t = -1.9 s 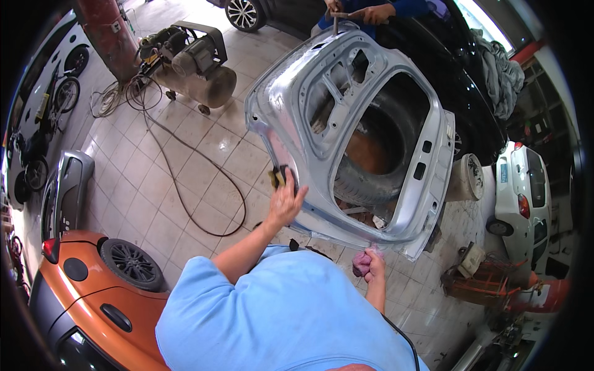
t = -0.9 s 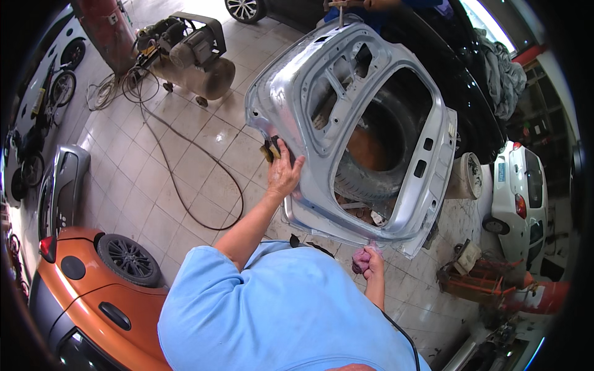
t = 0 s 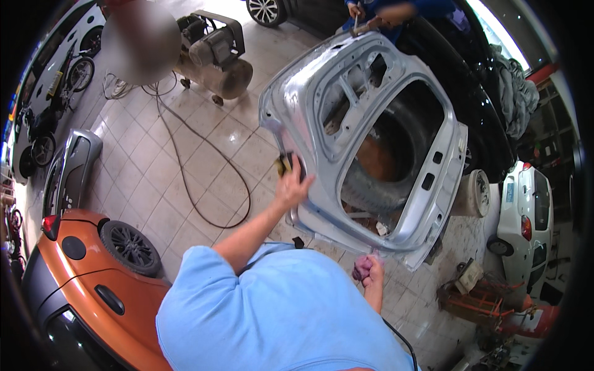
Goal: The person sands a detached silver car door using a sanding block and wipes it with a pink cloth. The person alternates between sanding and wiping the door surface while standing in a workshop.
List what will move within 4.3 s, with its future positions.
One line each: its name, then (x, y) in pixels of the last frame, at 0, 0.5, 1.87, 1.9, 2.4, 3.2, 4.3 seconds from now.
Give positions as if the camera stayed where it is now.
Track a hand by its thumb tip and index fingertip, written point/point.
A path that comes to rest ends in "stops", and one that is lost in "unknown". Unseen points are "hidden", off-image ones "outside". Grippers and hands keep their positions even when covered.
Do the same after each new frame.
black and yellow sanding block: (286, 163) (277, 138) (294, 165) (298, 173) (322, 194) stops
pink cloth: (362, 267) (362, 268) (361, 272) (360, 273) (355, 270) (322, 209) (320, 208)
left hand: (314, 172)/(294, 146) (312, 165)/(287, 149) (310, 171)/(296, 144) (312, 179)/(302, 152) (336, 131)/(341, 113) (320, 127)/(322, 124) (276, 61)/(282, 52)
right hand: (368, 254)/(368, 253) (366, 256)/(367, 254) (369, 259)/(369, 258) (368, 258)/(368, 258) (365, 258)/(365, 258) (310, 208)/(336, 196) (311, 203)/(333, 197)

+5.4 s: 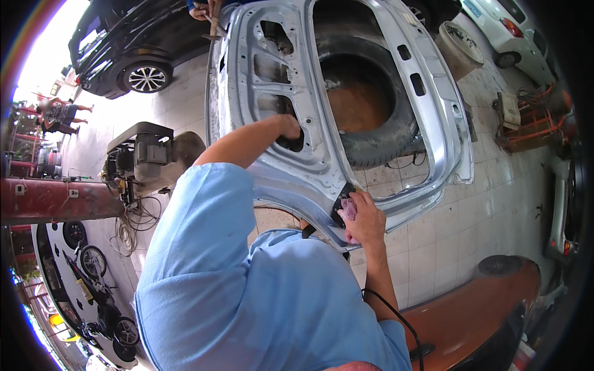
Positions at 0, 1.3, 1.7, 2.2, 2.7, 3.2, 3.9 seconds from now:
black and yellow sanding block: (343, 203) (343, 203) (343, 203) (343, 203) (343, 203) (351, 205) (407, 172)
pink cloth: (349, 212) (351, 215) (359, 217) (360, 216) (357, 217) (373, 218) (457, 243)
left hand: (293, 137)/(291, 134) (289, 131)/(289, 127) (215, 134)/(210, 131) (205, 204)/(197, 199) (206, 229)/(192, 215) (346, 215)/(347, 191) (402, 174)/(406, 155)
right hand: (341, 212)/(352, 195) (348, 209)/(356, 196) (353, 212)/(363, 197) (354, 210)/(364, 194) (354, 210)/(358, 192) (368, 212)/(371, 193) (459, 229)/(459, 228)

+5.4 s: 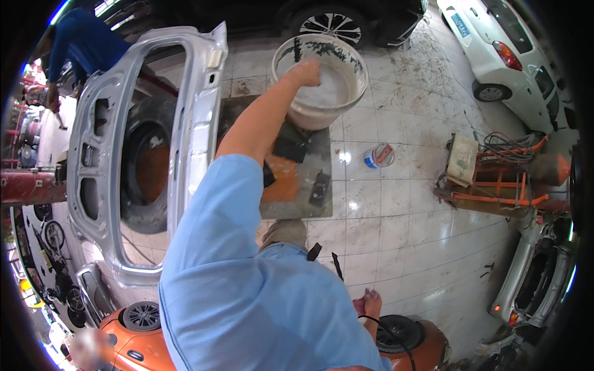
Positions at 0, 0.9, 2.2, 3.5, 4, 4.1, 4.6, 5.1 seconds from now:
black and yellow sanding block: hidden hidden (161, 228) (184, 140) (169, 229) (164, 220) (190, 212) (170, 216)
pink cloth: (360, 304) (400, 141) (328, 78) (214, 160) (217, 155) (218, 152) (222, 150) (223, 148)
left hand: (315, 76)/(317, 68) (312, 106)/(311, 102) (169, 225)/(162, 220) (208, 157)/(204, 141) (171, 229)/(157, 213) (177, 229)/(169, 215) (185, 221)/(177, 222) (165, 218)/(162, 216)
right hand: (364, 294)/(368, 292) (396, 127)/(398, 123) (313, 80)/(305, 75) (210, 175)/(211, 142) (212, 167)/(213, 133) (213, 167)/(214, 132) (215, 165)/(216, 129) (217, 163)/(218, 127)

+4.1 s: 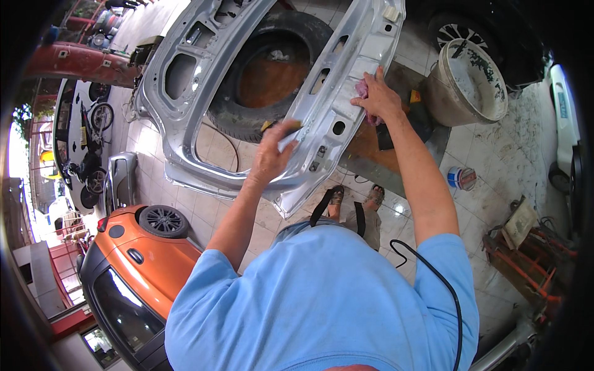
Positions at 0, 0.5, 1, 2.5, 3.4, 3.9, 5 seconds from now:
black and yellow sanding block: (283, 127) (302, 135) (277, 129) (312, 107) (285, 171) (292, 166) (305, 168)
left hand: (293, 144)/(290, 125) (293, 141)/(276, 139) (269, 129)/(265, 126) (330, 134)/(322, 105) (309, 197)/(303, 163) (316, 192)/(310, 160) (327, 194)/(328, 167)

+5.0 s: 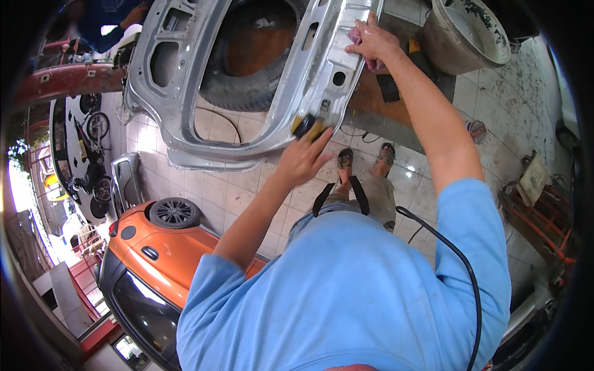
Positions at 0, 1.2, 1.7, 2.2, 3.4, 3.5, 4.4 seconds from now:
black and yellow sanding block: (307, 127) (266, 164) (273, 146) (226, 158) (229, 173) (236, 174) (202, 156)
pink cloth: (358, 39) (369, 37) (369, 38) hidden (381, 42) stops
left hand: (335, 152)/(332, 123) (289, 174)/(285, 164) (278, 148)/(262, 133) (253, 140)/(232, 141) (232, 159)/(216, 154) (243, 165)/(228, 158) (215, 133)/(197, 148)

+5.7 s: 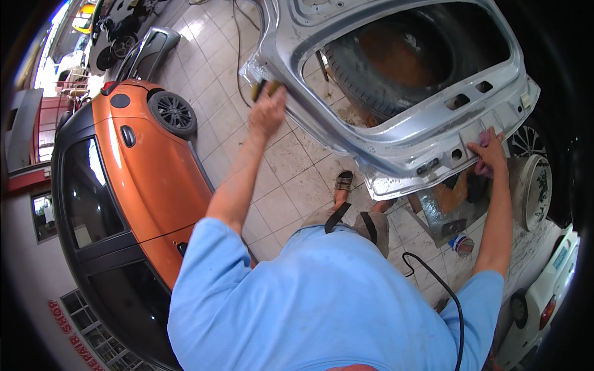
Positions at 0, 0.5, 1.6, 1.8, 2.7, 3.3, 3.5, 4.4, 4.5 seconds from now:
black and yellow sanding block: (266, 90) (257, 106) (276, 118) (307, 146) (293, 136) (265, 102) (286, 117) (270, 103) (268, 101)
left hand: (285, 98)/(284, 88) (253, 103)/(238, 89) (279, 106)/(278, 110) (308, 135)/(308, 134) (292, 119)/(295, 124) (266, 92)/(261, 93) (287, 106)/(286, 110) (269, 91)/(265, 96) (269, 92)/(264, 94)

